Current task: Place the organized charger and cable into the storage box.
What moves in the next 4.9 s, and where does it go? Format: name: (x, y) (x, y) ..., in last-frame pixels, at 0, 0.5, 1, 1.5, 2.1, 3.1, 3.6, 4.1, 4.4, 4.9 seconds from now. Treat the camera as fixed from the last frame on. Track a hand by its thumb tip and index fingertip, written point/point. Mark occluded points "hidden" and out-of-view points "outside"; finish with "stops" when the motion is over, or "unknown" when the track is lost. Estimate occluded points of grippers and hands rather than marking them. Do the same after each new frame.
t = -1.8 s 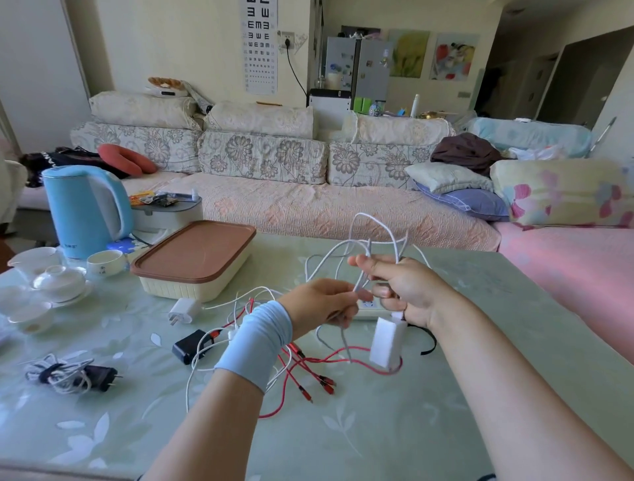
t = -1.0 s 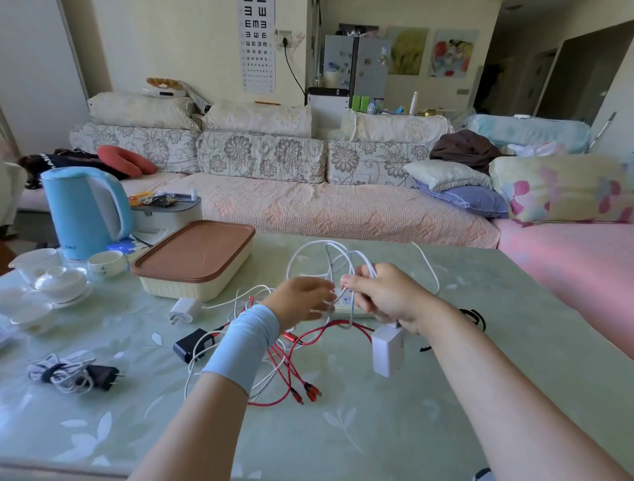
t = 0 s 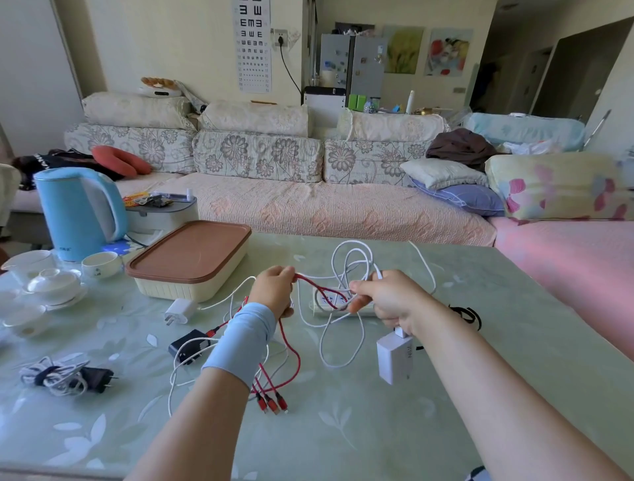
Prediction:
white charger with white cable: (367, 312) (361, 307) (354, 311) (358, 313) (372, 306) (350, 311) (353, 319) (348, 323) (348, 322) (367, 342)
red multi-head cable with black adapter: (277, 342) (258, 365) stops
left hand: (289, 268)/(294, 281) (287, 309)/(315, 295) (336, 291)/(337, 300) (312, 278)/(323, 278) (338, 267)/(318, 276) (287, 232)/(291, 262) (296, 241)/(289, 259) (275, 241)/(273, 261) (280, 250)/(276, 267) (356, 303)/(353, 285)
right hand: (353, 286)/(359, 294) (356, 281)/(366, 286) (355, 262)/(337, 267) (345, 274)/(346, 290) (382, 259)/(374, 270) (314, 324)/(331, 327) (346, 343)/(347, 344) (337, 356)/(322, 356) (343, 345)/(336, 347) (361, 349)/(354, 355)

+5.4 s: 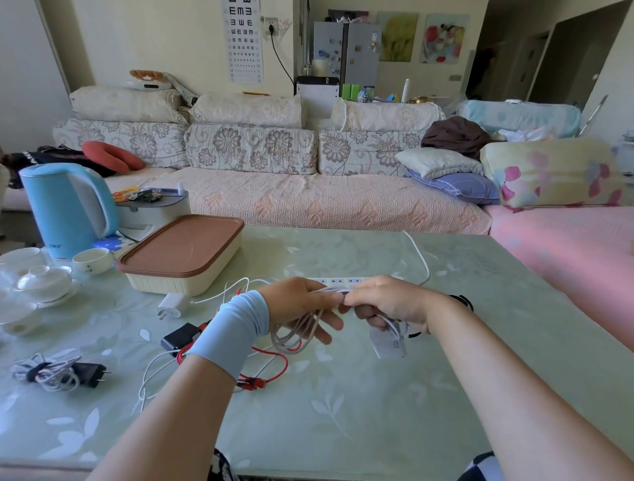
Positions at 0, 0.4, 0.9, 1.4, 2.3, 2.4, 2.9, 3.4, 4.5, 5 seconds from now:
white charger with white cable: (352, 307) (351, 329) (354, 298) (344, 303) (338, 299) (338, 298) (343, 304) (323, 294) (351, 323) (352, 335)
left hand: (345, 297)/(343, 310) (343, 282)/(318, 302) (332, 307)/(329, 306) (350, 286)/(346, 282) (322, 259)/(314, 270) (320, 257)/(319, 264) (365, 284)/(363, 277) (332, 255)/(330, 254) (381, 324)/(377, 305) (383, 318)/(381, 326)
right hand: (343, 300)/(344, 313) (335, 330)/(332, 337) (345, 286)/(352, 296) (331, 296)/(334, 307) (332, 298)/(334, 313) (330, 291)/(337, 307) (344, 297)/(335, 307) (320, 289)/(317, 292) (346, 260)/(361, 277) (343, 264)/(376, 285)

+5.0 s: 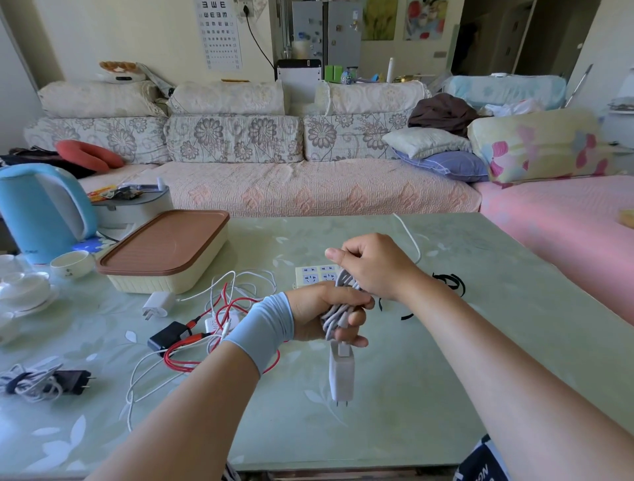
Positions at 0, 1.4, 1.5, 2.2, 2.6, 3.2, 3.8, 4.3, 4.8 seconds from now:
white charger with white cable: (341, 322) (319, 294) (318, 296) (316, 294) (319, 300) (330, 311) (318, 307) (313, 301) (313, 295)
black velcro strap: (406, 316) (367, 287) (360, 275) (362, 270) (363, 264) (349, 241) (351, 246) (334, 283) (338, 286)
left hand: (371, 303)/(370, 310) (342, 280)/(335, 287) (340, 281)/(334, 288) (340, 276)/(330, 282) (344, 286)/(334, 298) (356, 304)/(347, 295) (341, 286)/(334, 293) (321, 293)/(329, 282) (314, 256)/(328, 284)
right hand: (328, 250)/(363, 269) (364, 246)/(349, 247) (366, 247)/(346, 240) (340, 254)/(339, 249) (357, 239)/(347, 242) (330, 255)/(349, 246) (353, 234)/(338, 243) (315, 276)/(336, 274) (313, 266)/(349, 265)

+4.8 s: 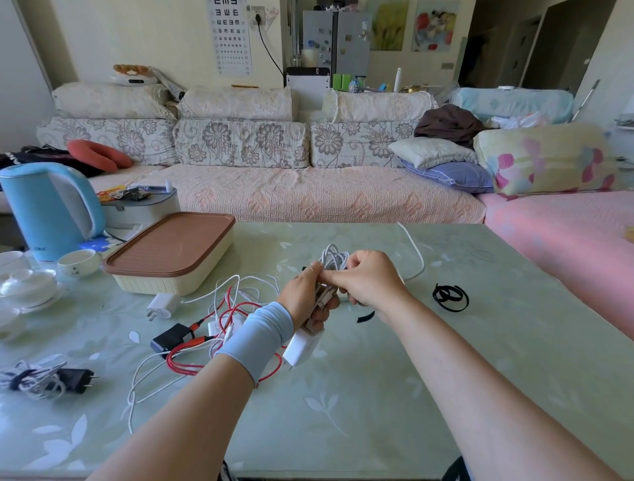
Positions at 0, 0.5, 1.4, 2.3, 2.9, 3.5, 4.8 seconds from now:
white charger with white cable: (317, 303) (306, 291) (309, 295) (303, 282) (329, 304) (330, 309) (299, 316)
black velcro strap: (342, 295) (328, 276) (326, 272) (314, 269) (323, 299) (322, 307) (311, 304)
left hand: (319, 263)/(332, 292) (296, 254)/(314, 271) (303, 254)/(322, 277) (295, 247)/(306, 268) (328, 272)/(324, 305) (318, 273)/(320, 293) (300, 287)/(306, 296)
right hand: (318, 274)/(354, 274) (330, 285)/(343, 288) (339, 269)/(348, 284) (331, 285)/(329, 299) (360, 295)/(365, 304) (327, 295)/(324, 294) (306, 285)/(304, 285)

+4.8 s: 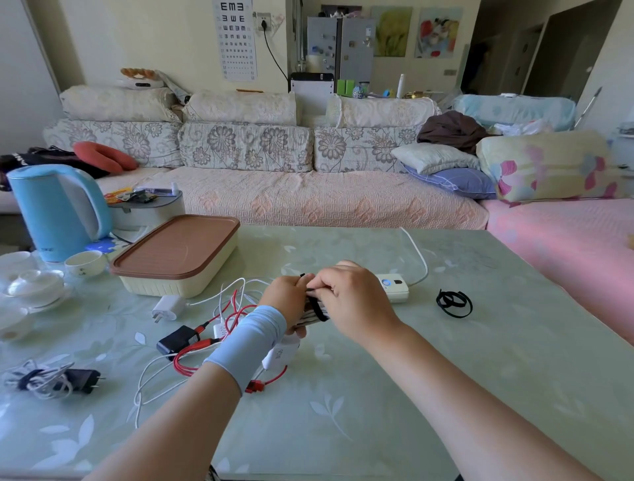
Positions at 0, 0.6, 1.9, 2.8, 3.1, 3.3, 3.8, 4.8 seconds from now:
white charger with white cable: (305, 319) (300, 315) (313, 311) (310, 312) (316, 309) (319, 310) (316, 304) (224, 288)
black velcro strap: (317, 307) (304, 295) (326, 294) (328, 296) (330, 290) (334, 294) (324, 282) (215, 262)
left hand: (306, 291)/(312, 300) (294, 271)/(301, 293) (325, 294)/(323, 297) (328, 283)/(324, 280) (331, 299)/(337, 287) (329, 285)/(334, 290) (321, 276)/(328, 286) (208, 256)/(220, 251)
right hand: (312, 289)/(311, 289) (308, 303)/(311, 312) (330, 310)/(340, 271) (325, 299)/(339, 276) (327, 301)/(344, 256) (337, 279)/(348, 242) (329, 290)/(327, 281) (213, 342)/(221, 316)

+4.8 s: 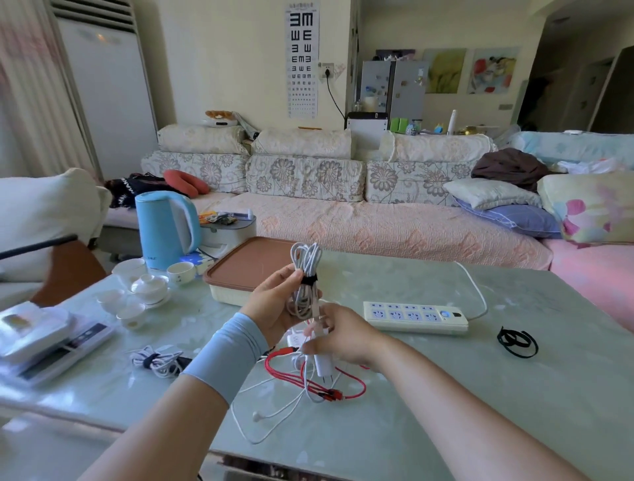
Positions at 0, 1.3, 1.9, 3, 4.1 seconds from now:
white charger with white cable: (307, 303) (187, 336) stops
red multi-head cable with black adapter: (295, 375) (295, 375) (295, 375) (356, 297) (279, 328)
black velcro strap: (308, 280) (163, 330) stops
left hand: (303, 275)/(310, 271) (171, 334)/(169, 323) (278, 331)/(283, 328) (340, 266)/(344, 262) (273, 348)/(262, 333)
right hand: (300, 346)/(304, 326) (196, 349)/(206, 316) (302, 322)/(288, 332) (369, 339)/(358, 301) (324, 329)/(309, 327)

